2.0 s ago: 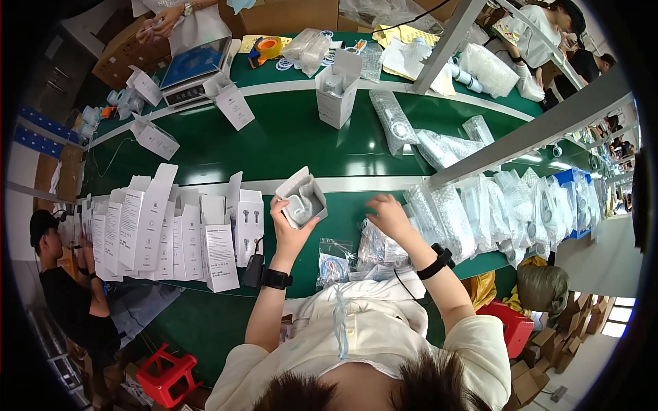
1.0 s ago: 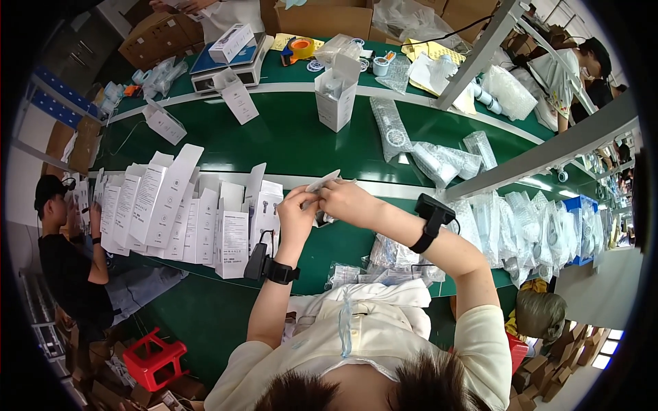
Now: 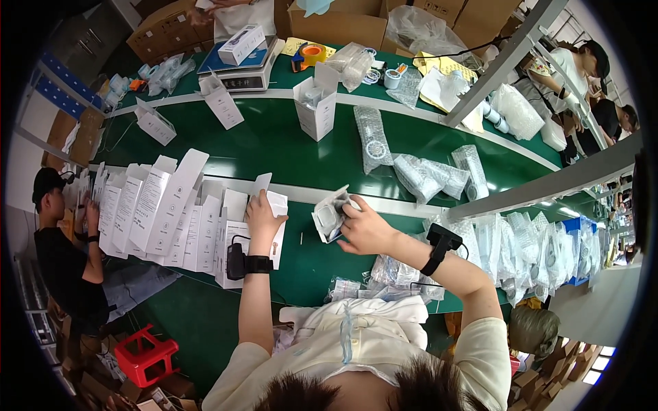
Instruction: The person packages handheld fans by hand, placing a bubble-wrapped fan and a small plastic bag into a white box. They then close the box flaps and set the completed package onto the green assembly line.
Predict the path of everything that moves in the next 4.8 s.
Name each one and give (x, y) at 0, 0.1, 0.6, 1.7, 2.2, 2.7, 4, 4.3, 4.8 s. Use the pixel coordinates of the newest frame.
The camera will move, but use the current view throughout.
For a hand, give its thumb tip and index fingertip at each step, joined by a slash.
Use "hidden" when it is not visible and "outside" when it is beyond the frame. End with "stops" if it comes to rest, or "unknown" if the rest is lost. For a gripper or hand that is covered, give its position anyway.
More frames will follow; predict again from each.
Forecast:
white fan box: (333, 215) (326, 212) (369, 137) (376, 106) stops
white fan box: (270, 221) (269, 219) (269, 213) (333, 213) (347, 213) (332, 224) (436, 122) (438, 121) (384, 122)
bubble-wrapped fan: (327, 216) (321, 215) hidden (374, 96) stops
bubble-wrapped fan: (372, 139) (372, 139) (372, 139) (372, 139) (372, 139) (372, 139) (372, 139) (256, 122) (317, 157)
bubble-wrapped fan: (416, 178) (416, 178) hidden (405, 168) (365, 203) (330, 227) (444, 123) (443, 119) (383, 117)
bubble-wrapped fan: (447, 178) (447, 178) (447, 178) (447, 178) (447, 178) (447, 178) (447, 178) (447, 178) (333, 162)
bubble-wrapped fan: (471, 172) (471, 172) (471, 172) (471, 172) (471, 172) (471, 172) (471, 172) (471, 172) (359, 172)
small plastic accessory bag: (337, 223) (332, 221) (386, 148) hidden hidden hidden hidden hidden hidden
small plastic accessory bag: hidden hidden hidden hidden hidden (399, 248) (446, 149) hidden hidden
left hand: (279, 216)/(263, 190) (279, 222)/(262, 191) (283, 226)/(269, 192) (341, 238)/(320, 208) (353, 238)/(329, 221) (326, 234)/(315, 220) (277, 166)/(251, 146) (267, 145)/(248, 134) (338, 191)/(320, 168)
right hand: (348, 238)/(336, 228) (349, 238)/(337, 223) (370, 171)/(383, 141) (405, 168)/(421, 145) (358, 215)/(360, 190) (407, 251)/(404, 238) (412, 167)/(444, 145) (434, 163)/(453, 147) (359, 189)/(361, 161)

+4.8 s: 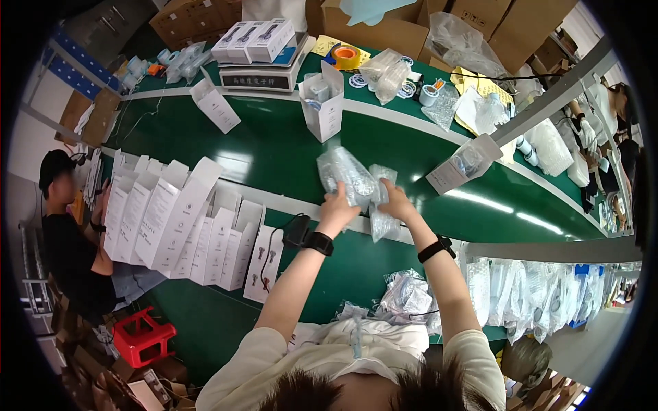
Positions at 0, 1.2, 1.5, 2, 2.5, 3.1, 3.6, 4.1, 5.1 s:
white fan box: (264, 262) (308, 283) (359, 313) (331, 287) (322, 288) (321, 284) (317, 277) (377, 218) (335, 148)
white fan box: hidden (242, 252) (242, 252) (242, 252) (242, 252) (242, 252) (242, 252) (262, 246) (342, 268)
bubble-wrapped fan: (339, 173) (377, 249) stops
bubble-wrapped fan: (356, 185) (352, 173) (385, 237) (330, 269) (326, 265) (326, 260) (326, 256) (376, 209) (423, 142)
bubble-wrapped fan: (383, 203) (411, 275) (411, 275) (411, 275) (411, 275) (411, 275) (411, 275) (411, 275) (436, 241)
small plastic accessory bag: hidden (355, 316) (355, 316) (354, 318) (341, 286) (328, 286) (326, 269) (376, 226) hidden
left hand: (357, 211)/(340, 183) (318, 271)/(302, 240) (353, 273)/(323, 246) (331, 270)/(306, 253) (317, 256)/(313, 252) (319, 255)/(316, 250) (311, 252)/(305, 240) (273, 250)/(277, 229) (345, 281)/(332, 242)
right hand: (379, 210)/(384, 179) (364, 185)/(383, 144) (383, 223)/(433, 204) (353, 309)/(349, 300) (362, 284)/(360, 281) (347, 282)/(341, 270) (337, 285)/(331, 268) (371, 233)/(392, 184) (437, 224)/(456, 193)

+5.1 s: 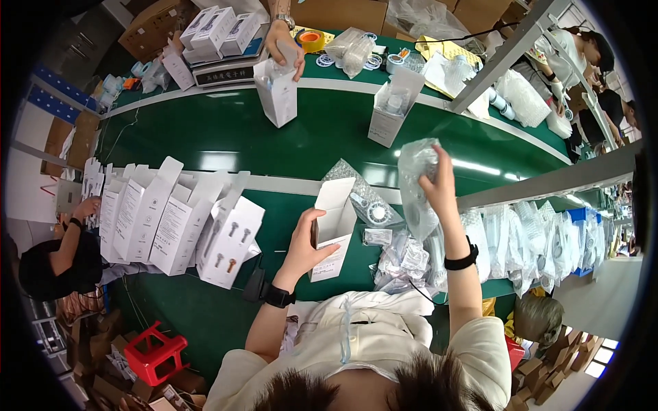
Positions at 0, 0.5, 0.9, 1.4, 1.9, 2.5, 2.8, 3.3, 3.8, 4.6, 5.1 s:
white fan box: (332, 231) (343, 249) (329, 230) (319, 240) (318, 234) (394, 146) (412, 136) (282, 171) (252, 112) stops
white fan box: (230, 241) (230, 241) (230, 241) (230, 241) (230, 241) (277, 238) (298, 221) (241, 254) (288, 249) (343, 255) (353, 243)
bubble-wrapped fan: (365, 198) (365, 198) (365, 198) (365, 198) (365, 198) (365, 198) (365, 198) (365, 198) (365, 198) (351, 193) (437, 202)
bubble-wrapped fan: (419, 188) (383, 214) (333, 233) (321, 240) (317, 232) (410, 139) (415, 131) (282, 171) (298, 177) hidden hidden
small plastic accessory bag: (377, 237) (377, 237) (377, 237) (377, 231) (316, 240) hidden hidden hidden hidden hidden hidden
left hand: (338, 245)/(320, 208) (357, 246)/(327, 223) (338, 246)/(311, 230) (312, 239)/(308, 232) (306, 233)/(303, 229) (287, 247)/(282, 214) (302, 242)/(279, 211) (245, 267)/(199, 253) (275, 264)/(232, 233) (338, 259)/(314, 228) (348, 263)/(340, 240)
right hand: (421, 179)/(433, 146) (386, 198)/(413, 183) (382, 230)/(392, 204) (394, 238)/(388, 227) (324, 269)/(316, 256) (384, 170)/(436, 130) (396, 151)/(444, 123) (286, 195)/(311, 151) outside (357, 204)/(363, 169) (439, 204)/(449, 171)

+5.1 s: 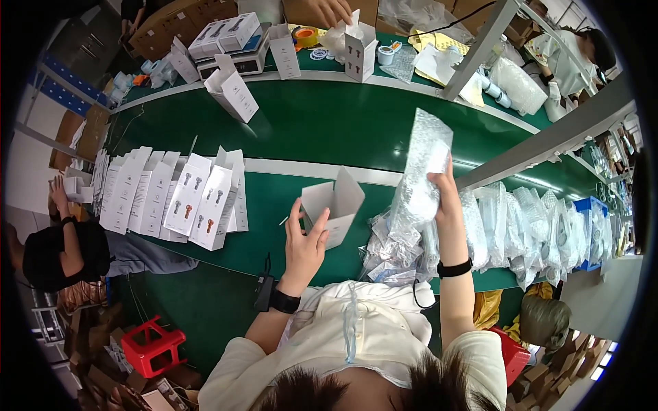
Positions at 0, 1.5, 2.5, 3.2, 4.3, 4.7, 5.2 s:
white fan box: (332, 211) (330, 222) (331, 216) (419, 62) (409, 62) stops
white fan box: (187, 194) (187, 194) (187, 194) (191, 195) (320, 207) (329, 210) (334, 208)
bubble-wrapped fan: (422, 175) (330, 227) (327, 220) (420, 55) hidden hidden hidden
small plastic accessory bag: hidden (386, 223) (332, 237) hidden hidden hidden hidden
left hand: (332, 239)/(322, 211) (317, 237)/(306, 220) (321, 223)/(316, 219) (217, 235)/(196, 227) (326, 245)/(291, 202) (331, 239)/(317, 199) (337, 232)/(323, 197)
right hand: (425, 178)/(436, 148) (393, 224)/(396, 205) (352, 251)/(338, 228) (407, 62)/(443, 57) (371, 187)/(372, 153) (412, 224)/(424, 195) (450, 227)/(468, 205)

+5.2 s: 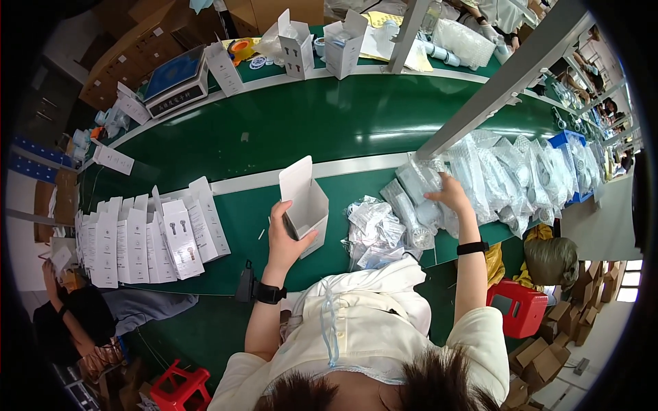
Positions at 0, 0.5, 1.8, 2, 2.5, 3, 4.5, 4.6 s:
white fan box: (304, 209) (320, 198) (298, 214) (297, 213) (305, 186) (257, 54) (253, 61) (253, 61)
white fan box: hidden hidden (248, 229) (248, 229) (248, 229) (255, 242) (324, 179) (321, 179)
bubble-wrapped fan: (437, 192) (440, 188) (300, 215) (298, 211) (302, 188) (252, 49) hidden hidden
small plastic accessory bag: hidden hidden (350, 199) (306, 218) (323, 190) hidden hidden hidden
left hand: (313, 232)/(289, 201) (334, 221)/(300, 202) (291, 222)/(287, 221) (291, 218)/(287, 217) (283, 233)/(267, 218) (263, 263)/(233, 242) (330, 208)/(318, 180) (329, 209)/(315, 183)
right hand: (427, 196)/(440, 169) (469, 176)/(475, 159) (355, 204)/(355, 190) (317, 232)/(313, 225) (311, 206)/(306, 165) (254, 72)/(278, 44) (427, 134)/(447, 97) (428, 134)/(446, 104)

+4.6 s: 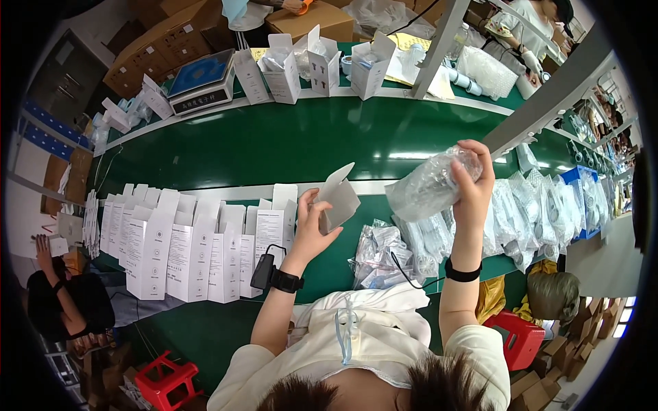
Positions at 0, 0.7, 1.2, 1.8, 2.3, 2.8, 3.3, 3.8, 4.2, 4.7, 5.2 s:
white fan box: (335, 200) (320, 220) (311, 229) (312, 222) (310, 224) (334, 168) (343, 74) (320, 78) stops
white fan box: (273, 227) (273, 227) (273, 227) (273, 227) (273, 227) (273, 227) (273, 227) (282, 218) (287, 231) (306, 204) (335, 228)
bubble-wrapped fan: (434, 184) (352, 211) (310, 231) (316, 222) (314, 227) (348, 170) (344, 80) (330, 82) (330, 82) hidden hidden
bubble-wrapped fan: (526, 157) (526, 157) (526, 157) (526, 157) (526, 157) (526, 157) (526, 157) (526, 157) (464, 142) (362, 103) (357, 170)
small plastic accessory bag: hidden hidden hidden (320, 248) (321, 231) (357, 176) hidden hidden hidden hidden hidden
left hand: (339, 230)/(329, 204) (337, 242)/(305, 218) (321, 248)/(302, 225) (307, 227)/(302, 224) (305, 224)/(300, 223) (302, 181)/(297, 168) (326, 224)/(325, 216) (293, 242)/(278, 222) (295, 250)/(267, 231) (318, 220)/(293, 196) (342, 226)/(314, 209)
right hand: (443, 170)/(463, 141) (357, 165)/(352, 168) (379, 226)/(378, 210) (338, 239)/(343, 234) (329, 253)/(322, 236) (341, 204)/(385, 147) (339, 96)/(372, 72) (454, 121)/(470, 117) (463, 137)/(470, 136) (380, 104)/(385, 89) (384, 161)/(404, 152)

